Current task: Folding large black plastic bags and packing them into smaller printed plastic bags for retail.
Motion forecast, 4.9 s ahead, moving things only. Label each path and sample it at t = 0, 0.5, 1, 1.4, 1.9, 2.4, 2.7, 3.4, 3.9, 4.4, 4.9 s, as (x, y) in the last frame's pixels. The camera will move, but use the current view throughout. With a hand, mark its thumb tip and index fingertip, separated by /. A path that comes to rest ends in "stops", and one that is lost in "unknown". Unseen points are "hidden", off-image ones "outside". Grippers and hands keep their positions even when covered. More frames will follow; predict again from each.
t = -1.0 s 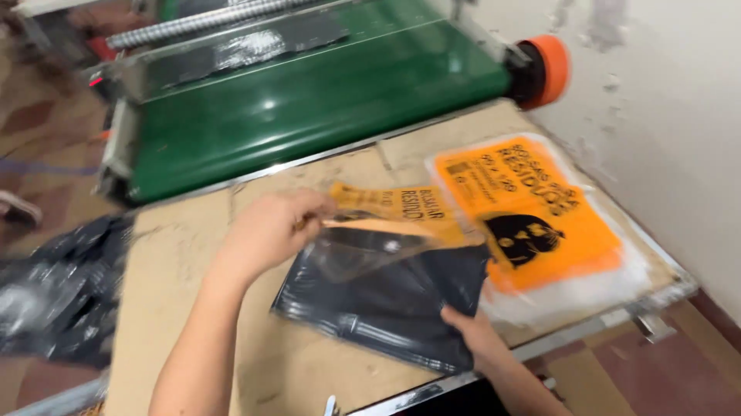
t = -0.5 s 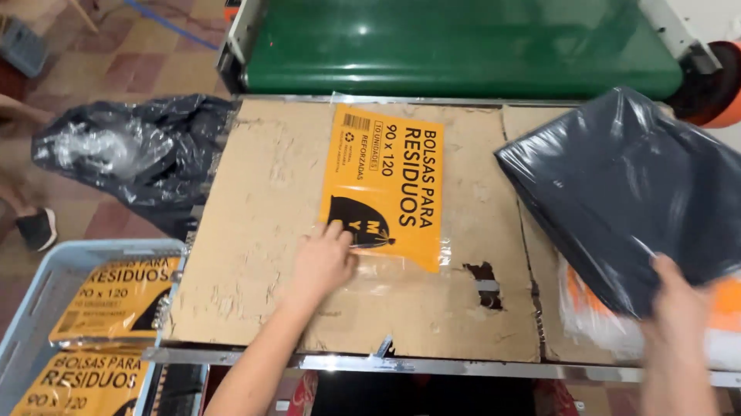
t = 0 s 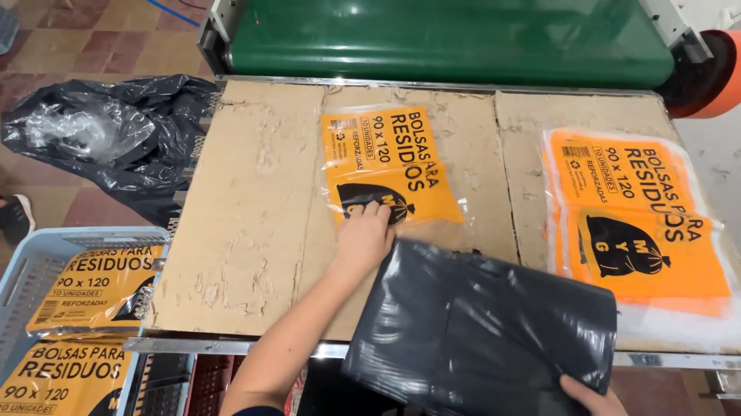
folded black plastic bags: (486, 329) (412, 302) (404, 295) (408, 335) (398, 297) (328, 248) (170, 293) hidden hidden hidden hidden
orange printed retail bag: (389, 176) (382, 166) (379, 171) (391, 244) (365, 214) (219, 282) outside outside (2, 403) hidden hidden
left hand: (393, 227)/(382, 218) (333, 248)/(329, 245) (335, 262)/(329, 270) (341, 360)/(319, 366) (315, 288)/(305, 311) (330, 291)/(281, 226) (81, 342)/(67, 335) outside (254, 260)/(253, 257) (404, 195)/(397, 198) (406, 195)/(398, 201)
right hand: (559, 364)/(565, 362) (495, 320)/(510, 319) (458, 226)/(467, 240) (472, 307)/(473, 315) (452, 258)/(455, 263) (352, 230)/(359, 248) (350, 239)/(337, 239) (416, 221)/(411, 224) (466, 222)/(468, 229) (492, 211)/(492, 216) (486, 206)/(489, 214)

